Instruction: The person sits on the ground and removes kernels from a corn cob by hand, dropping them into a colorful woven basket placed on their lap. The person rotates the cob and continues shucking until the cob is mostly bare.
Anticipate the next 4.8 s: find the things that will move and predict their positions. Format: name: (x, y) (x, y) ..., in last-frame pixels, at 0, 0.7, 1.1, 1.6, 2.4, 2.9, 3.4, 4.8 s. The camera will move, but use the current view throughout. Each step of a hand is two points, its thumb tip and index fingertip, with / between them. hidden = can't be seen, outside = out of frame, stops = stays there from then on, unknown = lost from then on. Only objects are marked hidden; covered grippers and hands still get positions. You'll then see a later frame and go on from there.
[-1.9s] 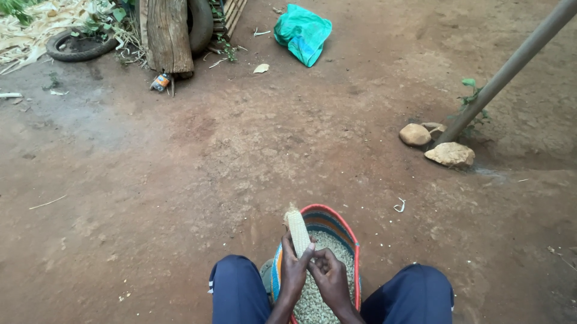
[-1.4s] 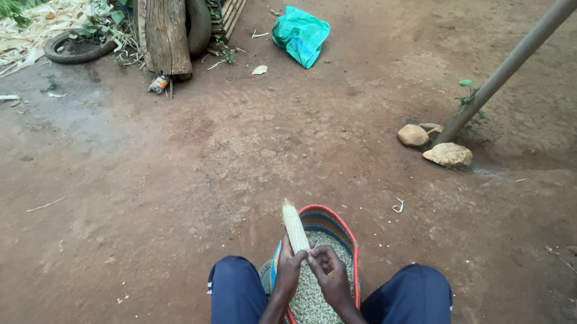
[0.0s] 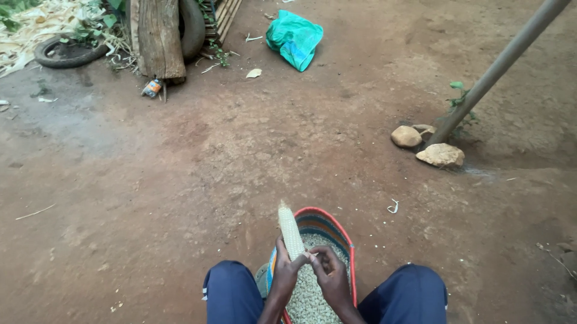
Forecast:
pale corn cob: (290, 233) (298, 238) (299, 238) (308, 247) (298, 239) (300, 244) (300, 240) (300, 234)
left hand: (305, 255)/(290, 232) (304, 258)/(293, 233) (308, 256)/(294, 233) (311, 264)/(306, 237) (309, 259)/(295, 230) (311, 259)/(297, 231) (310, 258)/(296, 229) (305, 262)/(294, 227)
right hand: (312, 261)/(310, 253) (309, 265)/(308, 259) (312, 262)/(311, 254) (312, 261)/(308, 255) (311, 260)/(310, 258) (311, 259)/(310, 265) (310, 260)/(311, 253) (318, 261)/(317, 259)

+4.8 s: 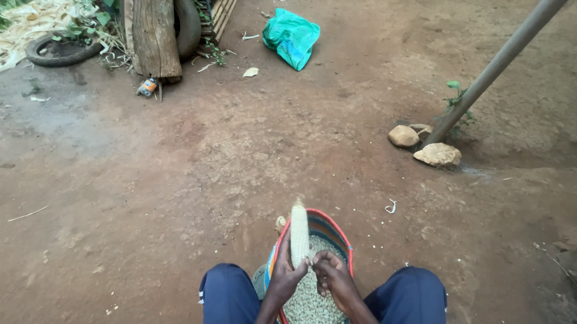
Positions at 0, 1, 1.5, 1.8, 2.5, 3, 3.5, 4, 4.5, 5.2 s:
pale corn cob: (299, 235) (287, 230) (293, 233) (290, 237) (293, 239) (291, 242) (295, 240) (286, 236) (288, 238) (284, 236)
left hand: (304, 264)/(293, 229) (301, 253)/(295, 233) (300, 256)/(297, 232) (306, 258)/(298, 239) (301, 250)/(295, 234) (298, 246)/(296, 237) (296, 245)/(294, 231) (302, 256)/(290, 232) (298, 263)/(287, 232) (302, 253)/(291, 235)
right hand: (317, 262)/(316, 260) (308, 263)/(306, 263) (315, 257)/(305, 252) (314, 258)/(303, 255) (300, 269)/(301, 253) (310, 266)/(300, 267) (313, 262)/(304, 262) (307, 264)/(305, 261) (304, 266)/(302, 262) (301, 267)/(300, 264)

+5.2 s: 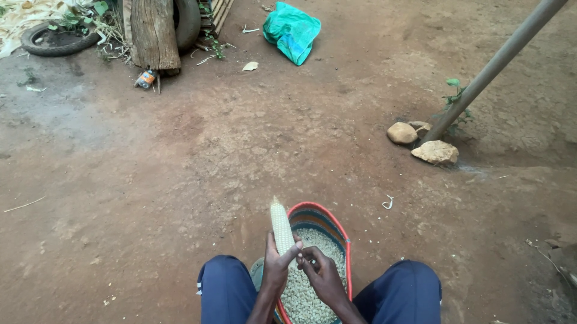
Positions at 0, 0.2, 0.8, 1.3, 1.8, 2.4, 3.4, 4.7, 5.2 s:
pale corn cob: (282, 229) (281, 230) (290, 229) (288, 230) (290, 230) (287, 229) (302, 250) (311, 243) (309, 242)
left hand: (300, 246)/(289, 229) (298, 246)/(282, 223) (294, 254)/(282, 222) (299, 250)/(285, 225) (297, 254)/(287, 223) (299, 250)/(289, 228) (304, 261)/(310, 236) (308, 259)/(309, 242) (304, 251)/(306, 236)
right hand: (299, 260)/(297, 258) (299, 263)/(297, 256) (298, 264)/(296, 261) (296, 265)/(294, 263) (300, 266)/(296, 265) (298, 268)/(296, 267) (296, 276)/(291, 260) (301, 268)/(308, 244) (300, 269)/(305, 241)

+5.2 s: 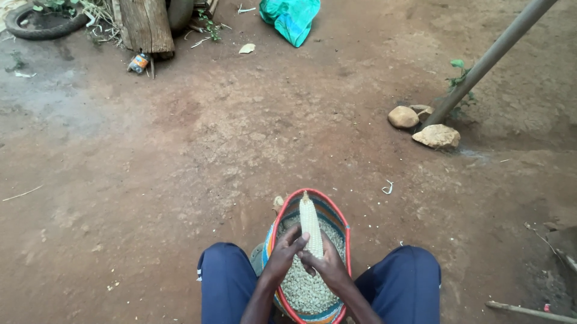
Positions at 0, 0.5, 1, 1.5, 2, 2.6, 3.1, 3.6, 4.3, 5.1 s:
pale corn cob: (310, 227) (312, 227) (297, 224) (304, 224) (277, 213) (286, 217) (292, 220) (294, 219) (291, 217) (288, 218)
left hand: (306, 236)/(307, 221) (309, 237)/(310, 224) (300, 232)/(297, 217) (308, 241)/(312, 221) (293, 231)/(285, 213) (298, 239)/(293, 218) (302, 238)/(292, 213) (307, 239)/(294, 213) (299, 238)/(288, 209) (300, 237)/(295, 218)
right hand: (301, 254)/(306, 226) (306, 252)/(311, 227) (308, 244)/(304, 229) (317, 241)/(304, 234) (313, 244)/(308, 240) (308, 248)/(304, 244) (306, 250)/(301, 247) (306, 248)/(303, 245) (306, 249)/(302, 249) (305, 251)/(300, 251)

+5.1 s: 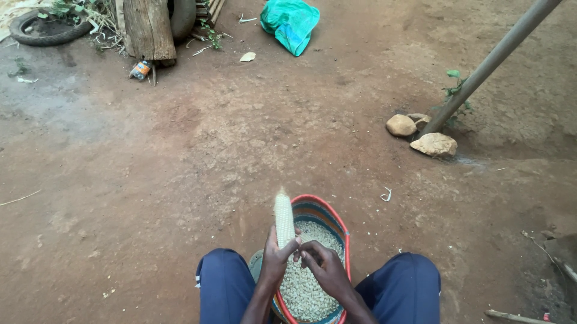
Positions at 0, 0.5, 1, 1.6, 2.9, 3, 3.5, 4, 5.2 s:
pale corn cob: (285, 222) (288, 223) (303, 237) (305, 239) (293, 238) (289, 235) (296, 223) (288, 224) (287, 226)
left hand: (297, 242)/(292, 222) (299, 240)/(287, 215) (298, 236)/(309, 227) (299, 236)/(308, 225) (289, 233)/(290, 217) (282, 228)/(287, 221) (297, 238)/(299, 215) (299, 240)/(288, 217) (291, 240)/(288, 218)
right hand: (302, 256)/(298, 255) (304, 250)/(301, 245) (301, 257)/(298, 236) (302, 255)/(300, 235) (297, 258)/(290, 239) (296, 262)/(291, 238) (312, 246)/(308, 241) (318, 243)/(313, 244) (314, 246)/(310, 247)

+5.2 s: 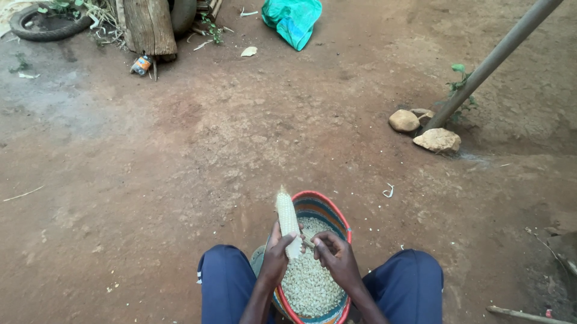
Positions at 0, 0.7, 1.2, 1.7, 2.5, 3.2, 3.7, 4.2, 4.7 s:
left hand: (292, 236)/(290, 214) (299, 231)/(294, 221) (304, 241)/(292, 211) (299, 233)/(289, 209) (300, 238)/(290, 208) (297, 243)/(292, 212) (304, 239)/(296, 213) (296, 248)/(294, 210) (304, 243)/(290, 212)

